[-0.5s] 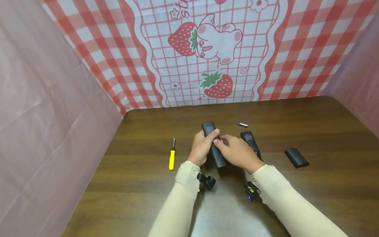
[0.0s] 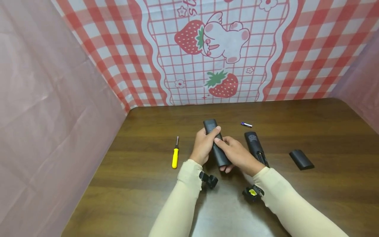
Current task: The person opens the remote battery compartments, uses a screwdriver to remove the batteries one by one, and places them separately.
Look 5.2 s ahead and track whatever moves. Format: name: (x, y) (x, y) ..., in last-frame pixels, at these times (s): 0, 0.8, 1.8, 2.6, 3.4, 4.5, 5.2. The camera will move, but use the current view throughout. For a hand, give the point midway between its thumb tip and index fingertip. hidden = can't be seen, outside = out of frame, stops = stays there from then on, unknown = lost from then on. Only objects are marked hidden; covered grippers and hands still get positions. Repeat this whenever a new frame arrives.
black remote control: (216, 142) (212, 140) (210, 141) (211, 141) (208, 139) stops
black battery cover: (221, 157) (217, 155) (215, 156) (218, 157) (216, 148) stops
left hand: (223, 128) (218, 126) (216, 127) (216, 125) (211, 124) stops

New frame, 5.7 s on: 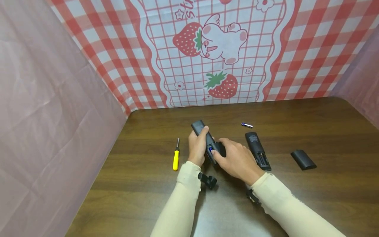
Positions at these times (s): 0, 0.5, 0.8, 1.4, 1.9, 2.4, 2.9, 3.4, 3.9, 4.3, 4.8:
black battery cover: (220, 150) (222, 148) (223, 148) (228, 152) (229, 153) (230, 157) (231, 160) (234, 161) stops
right hand: (219, 145) (222, 143) (224, 144) (228, 148) (229, 151) (230, 155) (233, 158) (235, 159) (236, 161) stops

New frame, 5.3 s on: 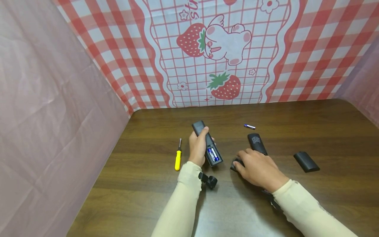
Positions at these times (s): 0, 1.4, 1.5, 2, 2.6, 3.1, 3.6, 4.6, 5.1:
black remote control: (207, 143) (210, 144) (210, 144) (210, 144) (212, 144) (213, 144) (214, 144) (217, 143) (218, 140)
left hand: (210, 127) (214, 128) (214, 128) (216, 129) (216, 128) (212, 128) (214, 126) (216, 125) (218, 127)
right hand: (238, 159) (226, 145) (224, 144) (218, 138) (214, 132) (215, 134) (214, 134) (216, 132) (219, 129)

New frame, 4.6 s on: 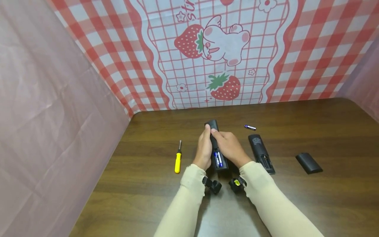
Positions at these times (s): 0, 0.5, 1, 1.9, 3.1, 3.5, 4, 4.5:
black remote control: (216, 145) (218, 142) (223, 137) (225, 138) (222, 140) stops
blue and white battery: (217, 159) (218, 156) (221, 151) (223, 153) (222, 155) stops
left hand: (215, 127) (217, 129) (210, 128) (215, 143) (198, 153) (190, 156) (184, 155) (182, 155)
right hand: (215, 134) (219, 130) (224, 126) (225, 127) (223, 130) stops

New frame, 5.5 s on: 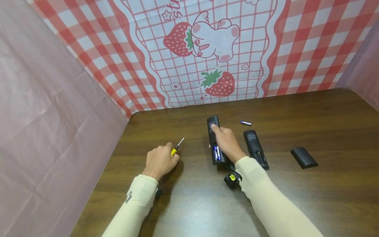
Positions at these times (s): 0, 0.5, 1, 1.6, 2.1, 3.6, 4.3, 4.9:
yellow-handled screwdriver: (173, 153) (182, 153) (185, 155) (190, 157) (198, 161) (205, 163) stops
left hand: (176, 154) (185, 153) (195, 154) (197, 158) (203, 163) (209, 166) stops

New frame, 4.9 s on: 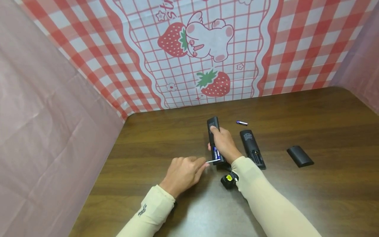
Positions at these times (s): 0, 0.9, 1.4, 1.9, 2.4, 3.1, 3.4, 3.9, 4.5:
yellow-handled screwdriver: (200, 163) (198, 163) (193, 162) (192, 161) (190, 161) (189, 159) (190, 159) (189, 163) (189, 163)
blue and white battery: (216, 154) (216, 153) (215, 153) (214, 153) (213, 152) (213, 151) (204, 161) (185, 184) (185, 184)
left hand: (207, 167) (206, 164) (202, 162) (201, 162) (198, 163) (197, 160) (199, 160) stops

